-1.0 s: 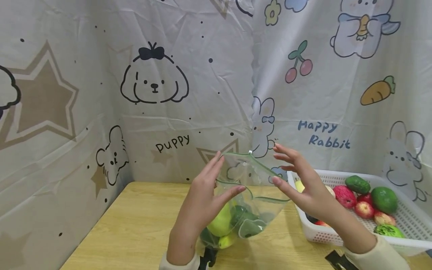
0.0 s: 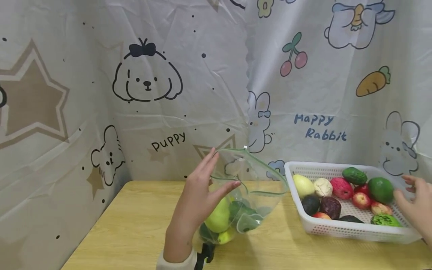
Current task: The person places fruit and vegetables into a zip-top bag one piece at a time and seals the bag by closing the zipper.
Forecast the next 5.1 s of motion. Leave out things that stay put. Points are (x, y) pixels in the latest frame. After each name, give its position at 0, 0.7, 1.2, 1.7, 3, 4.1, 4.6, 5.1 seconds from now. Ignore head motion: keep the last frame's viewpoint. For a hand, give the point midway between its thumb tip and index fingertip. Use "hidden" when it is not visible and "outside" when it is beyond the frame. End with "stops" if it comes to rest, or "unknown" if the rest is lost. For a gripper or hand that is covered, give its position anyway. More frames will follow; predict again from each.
smooth green lime: (380, 190) (380, 190) (378, 189) (365, 199) (364, 182) (254, 175) (232, 191) (232, 191)
right hand: (391, 182) (378, 185) (368, 188) (358, 197) (347, 180) (266, 167) (271, 168) (308, 161)

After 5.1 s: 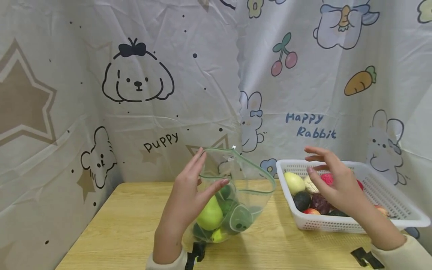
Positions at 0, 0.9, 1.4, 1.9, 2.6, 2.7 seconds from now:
bumpy green avocado: hidden hidden hidden (339, 165) (267, 141) (252, 148)

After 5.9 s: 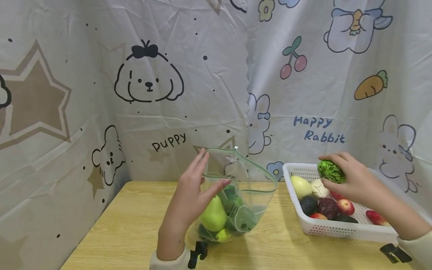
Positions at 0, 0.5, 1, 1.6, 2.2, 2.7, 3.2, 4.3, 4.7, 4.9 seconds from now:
bright green artichoke: (331, 172) (273, 159) (245, 163) (219, 217) stops
pale yellow pear: (301, 187) (301, 187) (301, 187) (301, 187) (301, 187) (301, 188) (301, 189) (274, 148) (247, 179) (244, 179)
left hand: (215, 164) (224, 189) (216, 184) (214, 183) (212, 183) (211, 183) (213, 182) (215, 170) stops
right hand: (311, 170) (258, 159) (234, 161) (240, 155) (284, 164) (286, 185) (284, 192) (260, 149) (233, 178) (230, 178)

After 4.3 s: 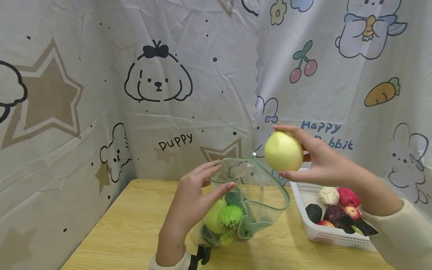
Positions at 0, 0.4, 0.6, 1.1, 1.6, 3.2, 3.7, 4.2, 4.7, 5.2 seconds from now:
clear zip-top bag with green zipper: (244, 202) (240, 204) (238, 202) (236, 202) (234, 201) (238, 200) (236, 199) stops
pale yellow pear: (283, 152) (256, 183) (252, 182) (226, 193) stops
white garlic bulb: (329, 196) (329, 196) (329, 196) (329, 196) (329, 196) (329, 196) (316, 195) (315, 182) (288, 154) (236, 160)
left hand: (224, 173) (223, 174) (222, 173) (214, 169) (212, 167) stops
right hand: (269, 153) (242, 181) (238, 181) (245, 174) (256, 172) (309, 190) (302, 196) (301, 183) (280, 155) (239, 165)

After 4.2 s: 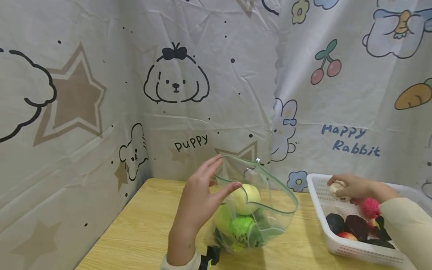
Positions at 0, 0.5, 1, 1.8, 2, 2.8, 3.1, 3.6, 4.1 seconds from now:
clear zip-top bag with green zipper: (252, 205) (251, 205) (251, 206) (249, 200) (245, 198) (260, 205) (268, 205) (265, 195) (266, 204)
white garlic bulb: (338, 190) (313, 159) (264, 164) (274, 197) stops
left hand: (228, 169) (228, 170) (228, 170) (228, 166) (219, 164) (233, 181) (239, 175) (235, 170) (238, 180)
right hand: (321, 189) (301, 160) (259, 169) (271, 177) (275, 157) (290, 149) (295, 147) (291, 142) (311, 158)

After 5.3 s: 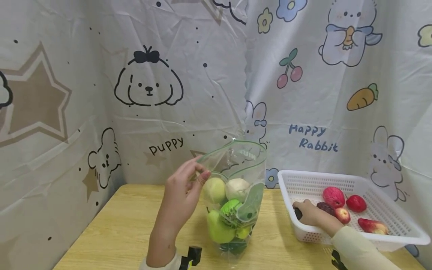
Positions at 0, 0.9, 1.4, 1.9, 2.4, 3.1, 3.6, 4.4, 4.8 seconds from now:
dark avocado: (299, 212) (266, 142) (221, 206) stops
dark avocado: (341, 227) (341, 227) (341, 227) (341, 227) (341, 227) (333, 226) (328, 225) (328, 218) (306, 161)
left hand: (205, 174) (212, 177) stops
right hand: (286, 213) (253, 143) (236, 157) (254, 154) (294, 182) (320, 222) (309, 222) (310, 212) (290, 159)

